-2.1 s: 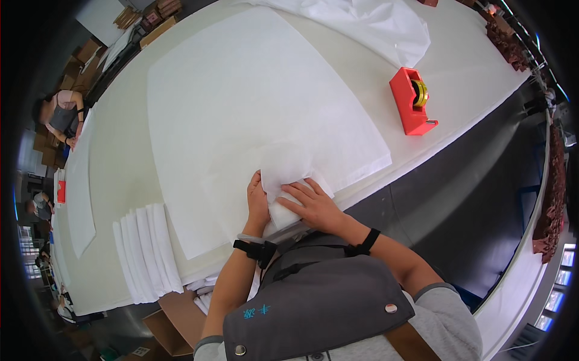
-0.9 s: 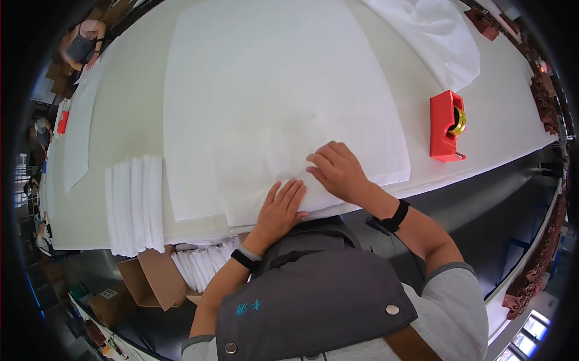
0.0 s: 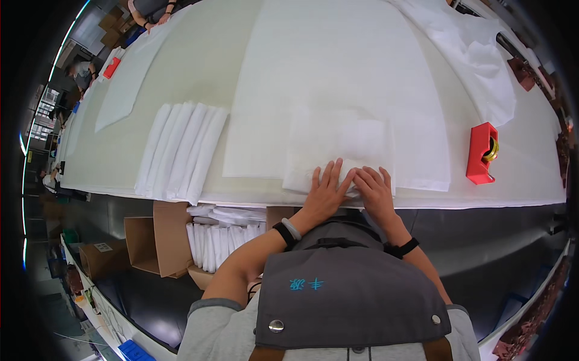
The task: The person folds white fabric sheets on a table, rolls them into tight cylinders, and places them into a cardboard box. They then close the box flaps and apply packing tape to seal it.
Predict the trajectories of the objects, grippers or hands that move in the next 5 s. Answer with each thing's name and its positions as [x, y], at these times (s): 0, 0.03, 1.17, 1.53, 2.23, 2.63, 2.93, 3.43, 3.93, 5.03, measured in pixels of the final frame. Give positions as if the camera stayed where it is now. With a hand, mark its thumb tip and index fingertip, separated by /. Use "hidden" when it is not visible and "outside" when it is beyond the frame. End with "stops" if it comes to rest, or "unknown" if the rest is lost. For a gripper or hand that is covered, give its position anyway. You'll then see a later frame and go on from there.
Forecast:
left hand: [347, 196]/[353, 170] [346, 196]/[353, 171] [332, 199]/[339, 177] [329, 189]/[336, 173] [332, 195]/[335, 175] [336, 190]/[338, 169] [328, 189]/[325, 170] [320, 176]/[318, 161] [340, 180]/[348, 156] [344, 181]/[347, 155]
right hand: [357, 187]/[353, 174] [356, 187]/[353, 174] [350, 203]/[345, 179] [350, 198]/[346, 175] [352, 190]/[344, 173] [349, 188]/[344, 164] [348, 186]/[348, 168] [345, 173]/[349, 170] [357, 171]/[354, 162] [347, 145]/[347, 144]

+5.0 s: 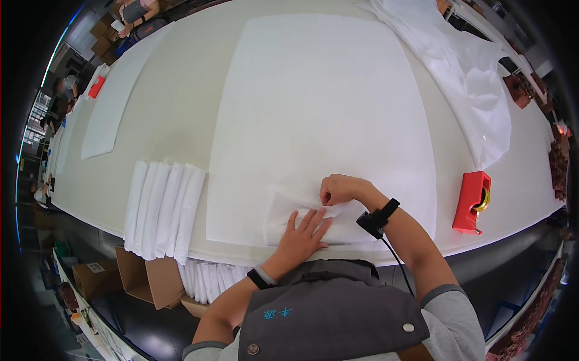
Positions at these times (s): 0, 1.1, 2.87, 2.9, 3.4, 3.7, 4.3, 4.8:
white fabric sheet roll: [323, 221] [323, 213] [323, 188] [320, 186] [332, 183] [319, 178] [357, 187] [328, 199]
left hand: [326, 244]/[328, 220] [310, 220]/[315, 204] [326, 205]/[326, 173] [320, 202]/[317, 173] [316, 198]/[322, 167] [310, 187]/[318, 163] [364, 214]/[361, 199] [337, 233]/[339, 215]
right hand: [329, 205]/[330, 203] [331, 214]/[341, 211] [337, 206]/[345, 182] [334, 202]/[342, 178] [472, 222]/[470, 222] [471, 221]/[469, 222] [389, 217]/[397, 198] [336, 215]/[357, 193]

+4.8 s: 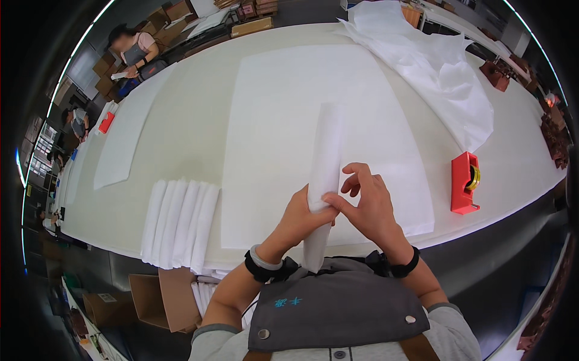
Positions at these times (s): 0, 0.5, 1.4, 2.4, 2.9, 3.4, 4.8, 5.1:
white fabric sheet roll: [324, 182] [319, 195] [203, 221] hidden hidden hidden hidden hidden
bunch of white fabric rolls: [180, 224] [180, 224] [180, 224] [186, 222] [190, 244] [193, 293] [234, 302] [233, 300]
left hand: [335, 210]/[336, 197] [305, 255]/[305, 238] [206, 253]/[187, 249] [165, 224]/[158, 214] [173, 256]/[171, 241] [181, 316]/[177, 295] [212, 306]/[194, 299] [227, 310]/[211, 300]
right hand: [332, 195]/[346, 174] [334, 125]/[333, 131] [275, 179]/[272, 178] [190, 237]/[216, 213] [191, 255]/[205, 226] [197, 319]/[201, 292] [270, 294]/[269, 279] [242, 318]/[249, 301]

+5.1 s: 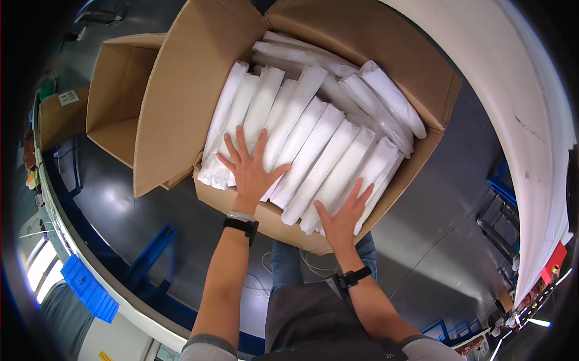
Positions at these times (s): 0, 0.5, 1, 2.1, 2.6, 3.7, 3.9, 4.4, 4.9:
bunch of white fabric rolls: [303, 149] [306, 145] [290, 145] [297, 149] stops
pair of white fabric rolls: hidden [373, 180] [369, 90] [299, 72] stops
left hand: [291, 168]/[268, 133] [311, 180]/[287, 142] [289, 175]/[285, 154] [281, 174]/[245, 138] [289, 177]/[253, 145] [280, 157]/[249, 125] [279, 155]/[249, 126] [294, 181]/[289, 152] unknown
right hand: [321, 202]/[361, 179] [330, 197]/[364, 174] [373, 139]/[381, 96] [310, 201]/[298, 174] [323, 205]/[325, 177] [330, 104]/[329, 76] [333, 103]/[331, 74] [327, 207]/[313, 188] [372, 165]/[386, 144]

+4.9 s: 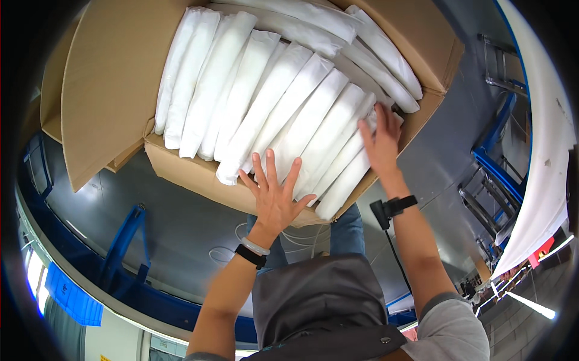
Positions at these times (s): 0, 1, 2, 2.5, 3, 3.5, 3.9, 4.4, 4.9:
large cardboard box with flaps: [285, 95] [285, 95] [285, 95] [285, 95] [292, 105] [295, 103] [293, 97] [291, 112] [288, 100]
right hand: [358, 125]/[377, 101] [355, 143]/[378, 120] [285, 162]/[279, 135] [394, 164]/[409, 153] [371, 167]/[357, 168] [365, 246]/[370, 238] [280, 153]/[284, 121] [267, 166]/[245, 155] [272, 166]/[251, 153]

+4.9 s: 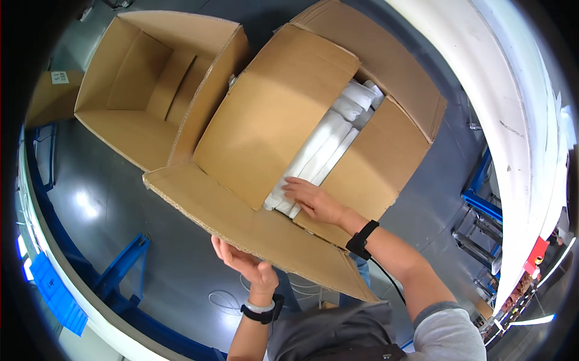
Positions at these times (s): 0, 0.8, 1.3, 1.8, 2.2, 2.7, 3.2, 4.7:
large cardboard box with flaps: [312, 153] [322, 134] [310, 141] [317, 146] [320, 145] [310, 135] [304, 132] [351, 48]
left hand: [264, 268]/[216, 239] [299, 193]/[280, 153] [281, 189]/[273, 155] [296, 196]/[283, 153] [311, 189]/[297, 146] [315, 178]/[310, 131] [313, 158]/[300, 122] [341, 198]/[339, 191]
right hand: [298, 205]/[284, 192] [389, 127]/[397, 119] [400, 136]/[404, 135] [418, 150]/[418, 140] [393, 180]/[401, 158] [374, 166]/[400, 153] [377, 196]/[402, 185] [443, 171]/[449, 128]

